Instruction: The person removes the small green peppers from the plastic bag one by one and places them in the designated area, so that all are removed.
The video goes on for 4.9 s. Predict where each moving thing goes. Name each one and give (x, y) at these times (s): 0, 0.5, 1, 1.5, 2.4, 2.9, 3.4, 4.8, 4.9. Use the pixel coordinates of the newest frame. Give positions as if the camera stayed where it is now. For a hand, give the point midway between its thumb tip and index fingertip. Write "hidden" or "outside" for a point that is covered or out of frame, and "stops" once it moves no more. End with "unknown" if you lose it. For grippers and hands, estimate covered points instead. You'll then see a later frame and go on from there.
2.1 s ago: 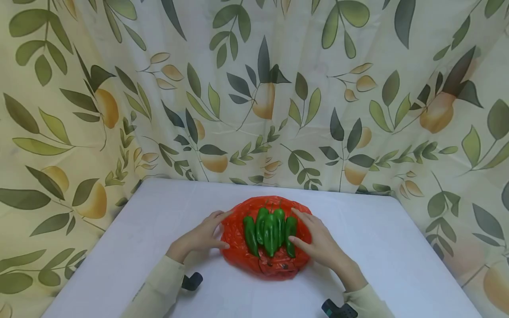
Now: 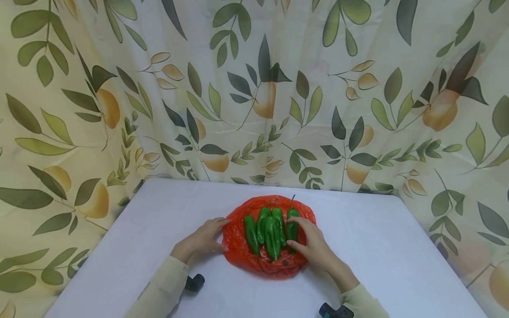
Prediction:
small green pepper: (293, 229) (307, 214) (329, 205) (336, 207) (342, 213) (336, 219) (331, 224) (327, 231) (327, 231)
right hand: (296, 230) (311, 215) (333, 201) (341, 200) (349, 203) (343, 210) (340, 214) (334, 220) (334, 221)

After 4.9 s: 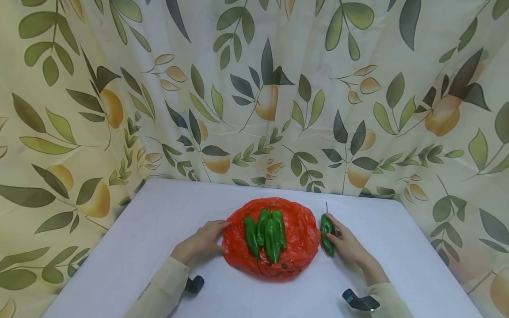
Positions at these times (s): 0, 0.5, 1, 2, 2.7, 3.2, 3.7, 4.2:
small green pepper: (271, 240) (271, 240) (271, 240) (271, 240) (271, 240) (271, 241) (272, 241) (280, 231)
right hand: (334, 224) (335, 222) (339, 216) (313, 216) (285, 233) (277, 244) (278, 244) (288, 232)

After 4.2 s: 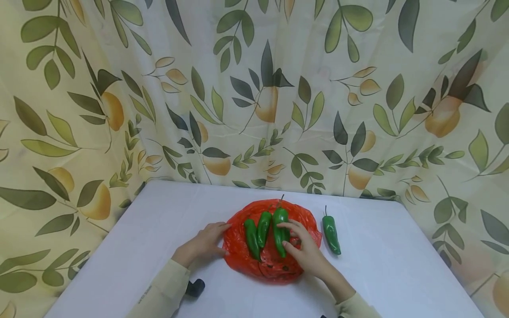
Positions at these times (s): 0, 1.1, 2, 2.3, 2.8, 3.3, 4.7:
small green pepper: (281, 232) (309, 218) (341, 212) (349, 211) (356, 215) (355, 221) (349, 237)
right hand: (288, 234) (316, 212) (349, 202) (358, 201) (366, 204) (364, 211) (356, 227)

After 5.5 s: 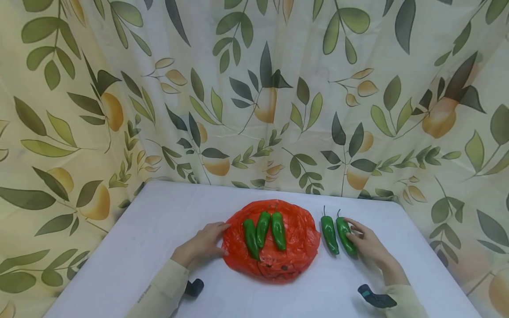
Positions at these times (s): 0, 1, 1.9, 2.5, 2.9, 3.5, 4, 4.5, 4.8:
small green pepper: (278, 231) (278, 231) (278, 231) (276, 232) (279, 237) (280, 236) (287, 231) (298, 227) (307, 221)
right hand: (354, 224) (315, 221) (287, 234) (285, 236) (288, 241) (287, 239) (292, 229) (301, 219) (310, 213)

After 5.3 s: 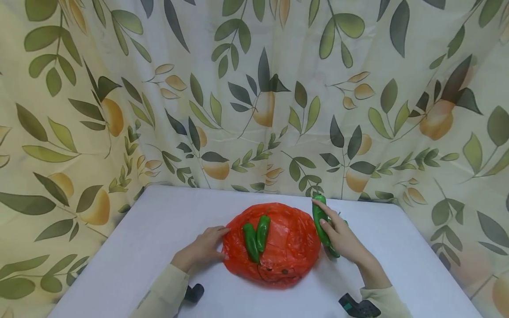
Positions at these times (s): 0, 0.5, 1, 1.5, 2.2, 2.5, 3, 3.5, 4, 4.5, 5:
small green pepper: (321, 219) (341, 221) (361, 225) (365, 232) (366, 239) (364, 241) stops
right hand: (325, 210) (346, 212) (368, 214) (372, 222) (371, 229) (369, 231) (369, 230) (369, 229) (371, 219) (360, 212) (336, 217)

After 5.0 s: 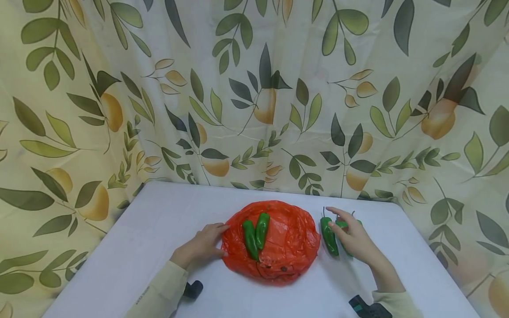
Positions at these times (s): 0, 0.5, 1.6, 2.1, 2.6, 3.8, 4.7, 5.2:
small green pepper: (262, 231) (262, 231) (262, 231) (262, 230) (268, 234) (278, 216) (306, 204) (330, 204)
right hand: (335, 216) (320, 222) (277, 229) (269, 236) (272, 241) (286, 218) (314, 205) (340, 204)

